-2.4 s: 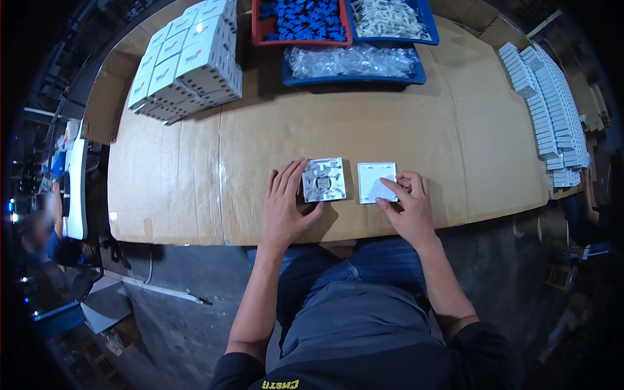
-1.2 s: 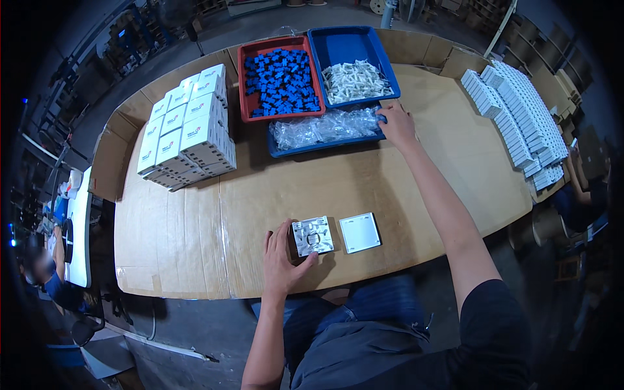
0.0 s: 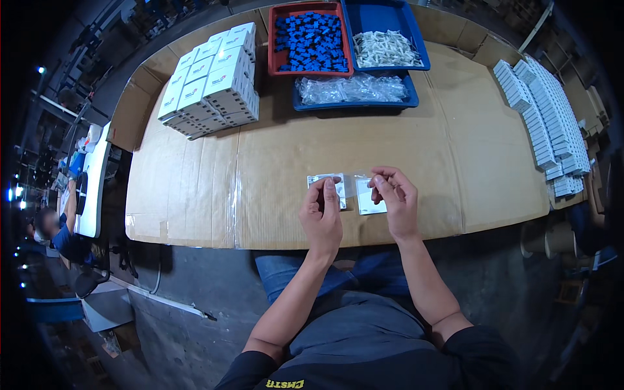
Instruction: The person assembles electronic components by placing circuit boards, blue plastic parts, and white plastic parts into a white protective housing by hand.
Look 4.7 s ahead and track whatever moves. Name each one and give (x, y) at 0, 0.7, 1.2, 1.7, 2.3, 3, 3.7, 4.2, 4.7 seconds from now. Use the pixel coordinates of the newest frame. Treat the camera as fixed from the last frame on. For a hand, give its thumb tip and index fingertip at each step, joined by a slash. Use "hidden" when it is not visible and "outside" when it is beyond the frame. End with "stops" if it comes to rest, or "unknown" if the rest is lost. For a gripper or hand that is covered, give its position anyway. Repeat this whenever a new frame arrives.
small clear plastic bag: (355, 185) (348, 190) (352, 186) (341, 192) (344, 192) (346, 191) (346, 201) (353, 202) (347, 208)
left hand: (331, 181)/(340, 182) (327, 186)/(335, 187) (338, 193)/(339, 193) (339, 199)/(340, 195) (343, 201)/(342, 198) (345, 204)/(342, 202) (323, 194)/(329, 190) (351, 215)/(344, 179) (351, 220)/(350, 196)
right hand: (371, 180)/(367, 174) (361, 183)/(355, 182) (368, 179)/(368, 180) (349, 197)/(346, 188) (355, 192)/(349, 187) (354, 190)/(350, 187) (352, 198)/(348, 188) (361, 197)/(354, 190) (360, 202)/(354, 195)

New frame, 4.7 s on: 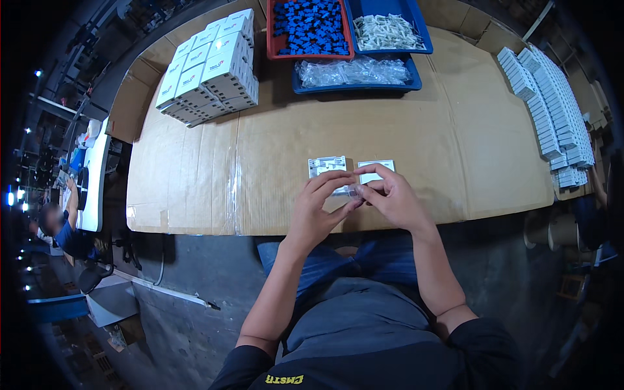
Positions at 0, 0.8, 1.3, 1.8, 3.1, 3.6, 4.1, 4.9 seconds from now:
small clear plastic bag: (349, 192) (356, 230) (359, 229) (348, 219) (352, 225) (350, 226) (354, 213) (354, 227)
small metal screw: hidden hidden hidden hidden (405, 11) (401, 16) (366, 186) hidden
left hand: (354, 205)/(353, 180) (357, 210)/(370, 219) (359, 209)/(373, 219) (342, 201)/(360, 215) (342, 207)/(364, 223) (337, 210)/(362, 223) (345, 192)/(368, 208) (350, 207)/(368, 215)
right hand: (362, 186)/(357, 179) (357, 212)/(338, 201) (360, 213)/(337, 203) (396, 142)/(392, 146) (402, 15)/(404, 11) (409, 17)/(402, 10) (372, 183)/(370, 180) (356, 211)/(349, 212)

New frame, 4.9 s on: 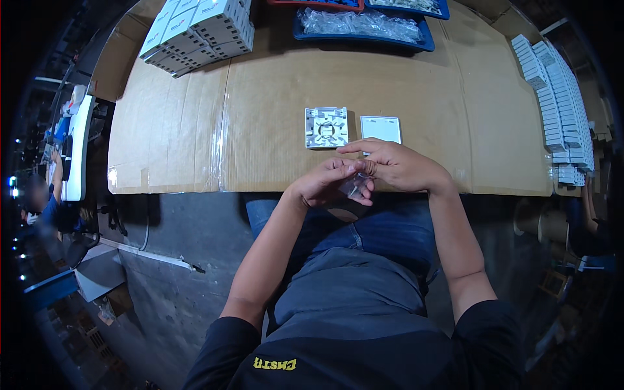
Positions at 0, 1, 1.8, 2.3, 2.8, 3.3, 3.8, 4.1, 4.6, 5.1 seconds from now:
small clear plastic bag: (354, 186) (355, 184) (354, 173) (356, 175) (358, 175) (354, 170) (351, 168) (358, 163) (361, 170) (362, 180)
white plastic wall anchor: hidden hidden hidden hidden hidden outside (427, 36) (378, 129) (363, 160) hidden
left hand: (351, 163)/(369, 175) (352, 165)/(370, 175) (343, 151)/(369, 170) (348, 154)/(372, 172) (350, 156)/(369, 176) (347, 156)/(370, 170) (338, 148)/(363, 163) (348, 142)/(372, 160) (355, 151)/(375, 165) (361, 163)/(377, 175)
right hand: (358, 168)/(349, 170) (356, 171)/(346, 172) (386, 102)/(377, 109) outside outside outside (435, 44)/(424, 39) (385, 132)/(382, 124) (375, 162)/(372, 157) (374, 175)/(369, 176)

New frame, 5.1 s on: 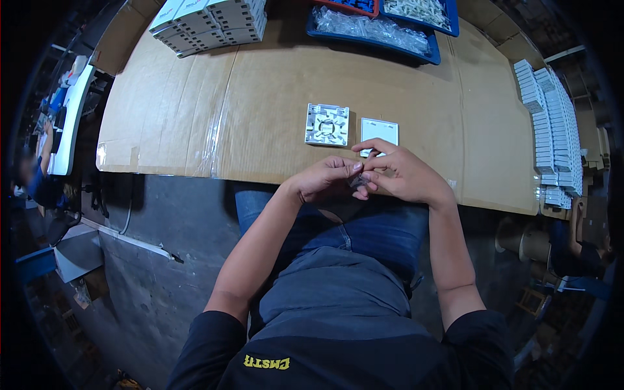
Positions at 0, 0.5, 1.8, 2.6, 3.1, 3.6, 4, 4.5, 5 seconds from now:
small clear plastic bag: (357, 180) (356, 175) (352, 177) (356, 174) (356, 174) (354, 178) (356, 179) (357, 178) (345, 166)
small metal screw: hidden hidden hidden hidden hidden hidden hidden outside (486, 46)
left hand: (357, 163)/(371, 177) (355, 159)/(371, 174) (354, 157)/(369, 171) (353, 159)/(369, 171) (352, 156)/(372, 176) (350, 161)/(369, 180) (352, 164)/(372, 184) (353, 161)/(370, 182) (338, 146)/(361, 161)
right hand: (370, 176)/(365, 177) (369, 172)/(359, 176) (363, 173)/(355, 171) (363, 174)/(357, 174) (420, 58)/(417, 57) outside (431, 2)/(430, 1) outside (489, 49)/(485, 40)

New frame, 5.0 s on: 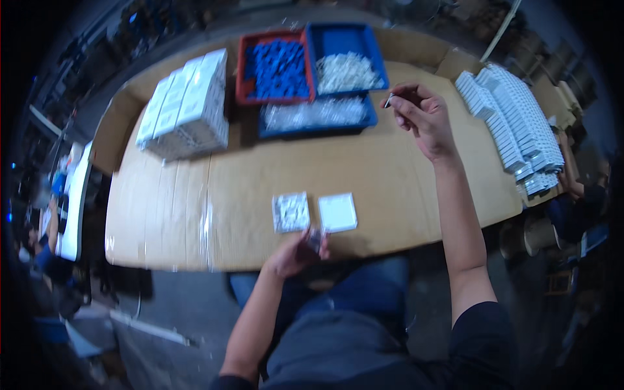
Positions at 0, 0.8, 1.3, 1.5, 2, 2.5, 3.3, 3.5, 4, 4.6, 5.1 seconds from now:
small clear plastic bag: (312, 243) (320, 242) (322, 243) (320, 244) (319, 242) (326, 243) (327, 248) (327, 246) (317, 247) (319, 238) (320, 244)
small metal screw: (388, 100) (320, 233) hidden hidden hidden hidden hidden hidden hidden hidden hidden
white plastic wall anchor: hidden hidden hidden hidden hidden hidden hidden (367, 54) (385, 88) (320, 231) hidden
left hand: (302, 228)/(325, 235) (315, 228)/(333, 233) (318, 230)/(335, 239) (317, 230)/(333, 239) (317, 229)/(333, 238) (316, 230)/(339, 238) (317, 235)/(341, 246) (317, 233)/(343, 242) (309, 233)/(332, 240) (309, 225)/(330, 234) (316, 231)/(334, 239)
right hand: (391, 102)/(387, 95) (328, 236)/(324, 233) (329, 238)/(322, 241) (326, 239)/(316, 238) (323, 242)/(324, 249) (345, 135)/(342, 136) (356, 58)/(352, 56) (361, 56)/(360, 51) (394, 89)/(392, 82) (330, 230)/(328, 225) (329, 240)/(324, 238)

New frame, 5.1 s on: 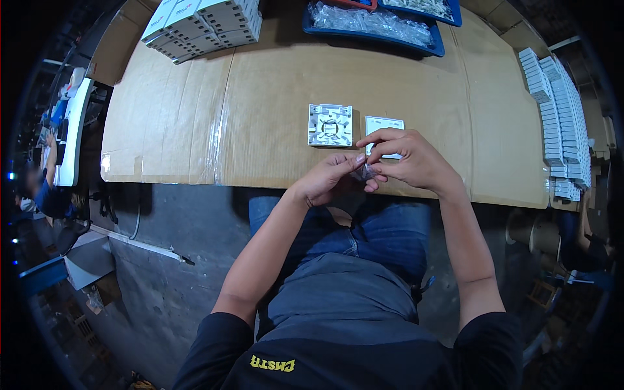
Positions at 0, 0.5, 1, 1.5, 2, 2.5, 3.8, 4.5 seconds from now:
thin clear splice sleeve: hidden hidden hidden hidden hidden outside (388, 156) (369, 157)
right hand: (376, 169)/(371, 165) (373, 168)/(359, 163) (374, 163)/(361, 166) (419, 59)/(417, 59) outside outside (403, 160)/(400, 152) (377, 165)/(377, 161)

